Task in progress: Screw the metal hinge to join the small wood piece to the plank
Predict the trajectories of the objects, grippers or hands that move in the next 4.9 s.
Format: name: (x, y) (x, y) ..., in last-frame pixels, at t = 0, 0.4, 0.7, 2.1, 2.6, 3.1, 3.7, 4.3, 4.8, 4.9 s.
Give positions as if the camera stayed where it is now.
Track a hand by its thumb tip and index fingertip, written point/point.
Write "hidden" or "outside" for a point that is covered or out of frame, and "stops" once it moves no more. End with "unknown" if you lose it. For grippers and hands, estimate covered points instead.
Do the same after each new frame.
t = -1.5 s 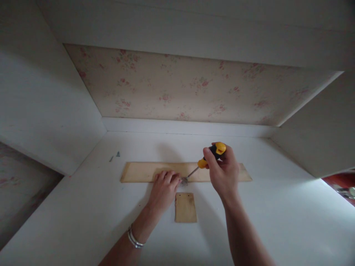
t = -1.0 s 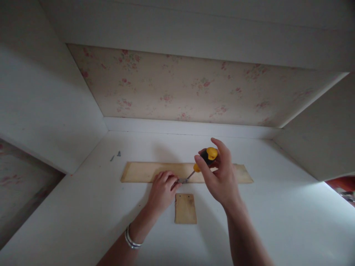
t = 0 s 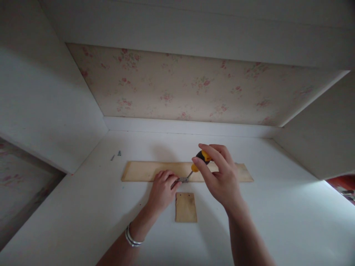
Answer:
yellow and black screwdriver: (197, 165) (198, 165) (197, 166) (194, 165) (191, 169) (187, 166) (186, 169) (188, 168) stops
right hand: (200, 161)/(200, 147) (203, 160)/(201, 148) (201, 161)/(198, 148) (202, 162)/(197, 147) (202, 166)/(192, 154) (187, 165)/(190, 150) (183, 170)/(195, 155) (183, 167)/(197, 152) (193, 170)/(188, 150) (193, 168)/(193, 151)

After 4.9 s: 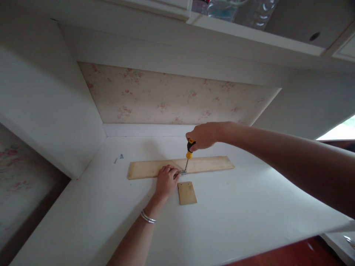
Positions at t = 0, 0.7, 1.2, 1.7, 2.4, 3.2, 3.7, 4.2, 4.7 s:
left hand: (179, 175)/(179, 173) (179, 175)/(179, 173) (235, 185)/(237, 180) (249, 167)/(257, 168) (211, 196)/(216, 197) (179, 174)/(180, 172) stops
right hand: (193, 152)/(192, 143) (192, 154)/(194, 144) (191, 154)/(195, 147) (191, 154)/(200, 150) (192, 153)/(194, 145) (194, 153)/(195, 145) (199, 153)/(197, 144) (194, 148)/(198, 143) (196, 151)/(192, 142)

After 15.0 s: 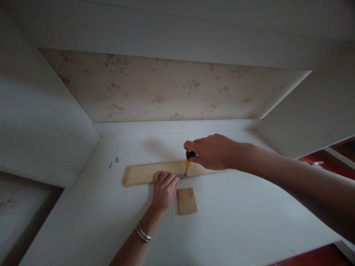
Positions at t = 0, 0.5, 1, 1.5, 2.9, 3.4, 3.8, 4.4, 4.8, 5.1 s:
yellow and black screwdriver: (189, 161) (189, 161) (189, 160) (189, 161) (190, 160) (192, 157) (192, 162) (192, 154) (209, 187) (215, 218)
small silver screw: (110, 165) (110, 165) (110, 165) (110, 165) (110, 165) (110, 165) (110, 165) (110, 165) (110, 165) (120, 170)
left hand: (178, 181)/(180, 181) (178, 181)/(180, 181) (178, 180)/(180, 180) (178, 180)/(180, 180) (177, 181)/(180, 180) (177, 179)/(180, 179) (177, 183)/(180, 182) (108, 183)/(108, 185) (110, 169)/(104, 170) (107, 170)/(106, 173)
right hand: (191, 159)/(190, 150) (187, 158)/(193, 148) (191, 158)/(191, 149) (188, 159)/(193, 148) (188, 159)/(195, 151) (190, 156)/(197, 147) (189, 158)/(198, 149) (192, 145)/(201, 144) (226, 179)/(222, 180) (236, 210)/(229, 209)

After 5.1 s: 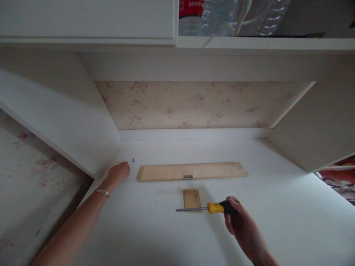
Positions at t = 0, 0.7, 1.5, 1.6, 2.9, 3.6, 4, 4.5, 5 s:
yellow and black screwdriver: (214, 208) (188, 225) (191, 225) (191, 225) (233, 195) (225, 190) (228, 191) (228, 188) (229, 188)
small silver screw: (136, 168) (164, 183) (170, 184) (170, 184) (198, 177) (191, 182) (193, 182) (194, 179) (197, 179)
left hand: (127, 167)/(126, 169) (164, 185)/(166, 186) (171, 186)/(173, 188) (172, 187)/(173, 189) (185, 182)/(186, 181) (184, 185)/(185, 184) (191, 220)/(188, 191) (193, 201)/(186, 181) (192, 195)/(185, 181)
right hand: (232, 202)/(227, 202) (187, 239)/(188, 239) (188, 234)/(190, 240) (188, 235)/(189, 239) (247, 199)/(246, 198) (236, 189)/(235, 190) (240, 189)/(238, 190) (238, 187)/(237, 187) (241, 187)/(239, 188)

